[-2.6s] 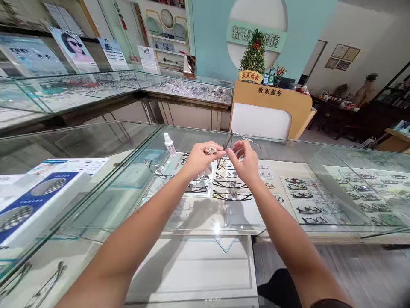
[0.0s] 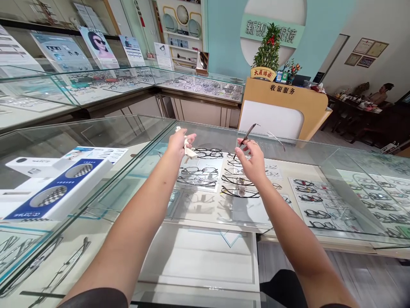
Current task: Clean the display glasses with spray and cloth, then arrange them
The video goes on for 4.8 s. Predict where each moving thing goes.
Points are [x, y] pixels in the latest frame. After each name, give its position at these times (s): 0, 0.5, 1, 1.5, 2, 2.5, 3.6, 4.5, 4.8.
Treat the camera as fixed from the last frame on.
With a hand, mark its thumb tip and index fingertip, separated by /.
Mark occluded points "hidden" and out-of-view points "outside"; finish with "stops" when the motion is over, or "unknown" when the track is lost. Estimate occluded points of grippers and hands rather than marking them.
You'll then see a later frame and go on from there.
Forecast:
dark round-framed eyeglasses: [245, 139] [247, 138] [251, 136] [248, 138] [236, 146] [232, 150] [244, 140] stops
small white spray bottle: [180, 136] [179, 130] [204, 123] [203, 128] [206, 136] [216, 143] [189, 122] [184, 136] [185, 137]
cream cleaning cloth: [190, 151] [189, 152] [203, 152] [205, 149] [207, 154] [208, 163] [189, 153] [186, 155] [186, 156]
left hand: [189, 129]/[184, 131] [189, 129]/[185, 130] [206, 119]/[208, 120] [197, 113]/[207, 126] [195, 111]/[208, 142] [217, 129]/[218, 151] [195, 123]/[195, 129] [193, 140]/[184, 140] [196, 142]/[182, 136]
right hand: [236, 148]/[236, 144] [238, 147]/[238, 142] [242, 145]/[242, 140] [242, 145]/[238, 141] [235, 151]/[227, 150] [232, 154]/[221, 154] [243, 143]/[235, 142] stops

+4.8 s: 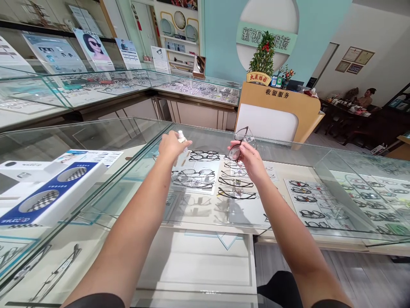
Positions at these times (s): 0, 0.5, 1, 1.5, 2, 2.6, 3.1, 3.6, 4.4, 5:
dark round-framed eyeglasses: [239, 143] [238, 144] [237, 145] [250, 141] [250, 140] [244, 143] [235, 148] [232, 150] [230, 151] [228, 153]
cream cleaning cloth: [183, 158] [211, 146] [219, 155] [228, 154] [220, 144] [214, 140] [220, 141] [225, 143] [224, 144] [233, 147]
left hand: [193, 145]/[179, 139] [205, 147]/[208, 129] [223, 147]/[220, 138] [230, 157]/[229, 156] [216, 137]/[217, 139] [213, 131]/[213, 136] [225, 141]/[221, 139] [227, 145]/[221, 144] [230, 147]/[220, 140] [229, 141]/[225, 149]
right hand: [239, 146]/[231, 145] [237, 147]/[229, 146] [238, 147]/[229, 147] [253, 138]/[245, 138] [252, 139]/[243, 140] [243, 144]/[235, 145] [234, 151]/[228, 158] [229, 153]/[225, 162] [228, 155]/[223, 164] [226, 157]/[222, 165]

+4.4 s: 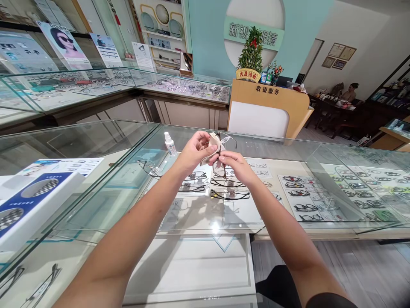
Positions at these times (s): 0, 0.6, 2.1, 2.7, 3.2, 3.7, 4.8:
dark round-framed eyeglasses: [220, 151] [217, 153] [220, 153] [222, 152] [218, 155] [217, 157] [239, 139]
cream cleaning cloth: [213, 144] [223, 147] [219, 146] [219, 145] [217, 148] stops
left hand: [220, 148]/[209, 140] [218, 141]/[215, 150] [221, 150]/[219, 146] [218, 147]/[219, 147] [214, 138]/[213, 150] [216, 140]/[214, 150] [214, 137]/[219, 142]
right hand: [218, 156]/[213, 166] [216, 158]/[213, 167] [219, 155]/[213, 165] [223, 152]/[218, 164] [218, 155]/[215, 167] [215, 157]/[212, 169] [242, 138]/[231, 146]

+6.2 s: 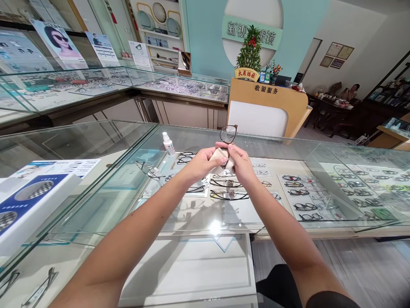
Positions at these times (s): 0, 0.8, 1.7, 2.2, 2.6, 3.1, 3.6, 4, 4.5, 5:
left hand: [231, 163]/[227, 160] [231, 160]/[231, 154] [230, 158]/[231, 153] [224, 147]/[227, 149] [228, 158]/[229, 152] [224, 149]/[228, 152] [226, 148]/[225, 149] [228, 153]/[230, 153] [224, 148]/[227, 153] [225, 148]/[223, 152]
right hand: [228, 144]/[216, 147] [231, 142]/[220, 141] [232, 140]/[222, 144] [226, 145]/[224, 162] [230, 143]/[223, 148] [230, 143]/[220, 144] [227, 145]/[216, 148] [232, 141]/[222, 143] [230, 143]/[219, 144] [225, 146]/[216, 154]

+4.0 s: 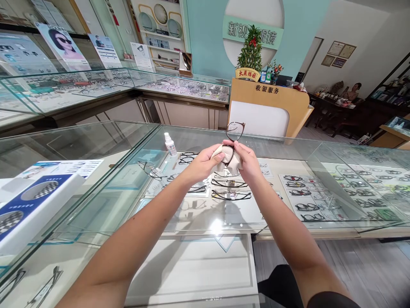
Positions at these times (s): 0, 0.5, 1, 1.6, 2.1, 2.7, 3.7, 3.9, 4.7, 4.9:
dark round-framed eyeglasses: [233, 142] [231, 143] [228, 144] [240, 138] [238, 137] [250, 132] [230, 151] [230, 152] [222, 134] [224, 133]
cream cleaning cloth: [226, 158] [226, 159] [221, 160] [216, 152] [222, 151] [226, 158] [205, 154] [205, 154] [196, 147] [196, 148]
left hand: [229, 153]/[231, 153] [226, 148]/[228, 153] [227, 149]/[225, 152] [208, 134]/[213, 141] [217, 137]/[228, 143] [223, 145]/[227, 154] [227, 160]/[219, 134] [228, 160]/[220, 136] [218, 143]/[202, 128] [217, 143]/[199, 125]
right hand: [234, 141]/[223, 143] [232, 143]/[221, 144] [227, 146]/[217, 154] [242, 136]/[233, 139] [232, 145]/[228, 147] [246, 140]/[239, 136] [234, 151]/[231, 163] [235, 150]/[232, 164] [229, 146]/[241, 132] [231, 144]/[243, 131]

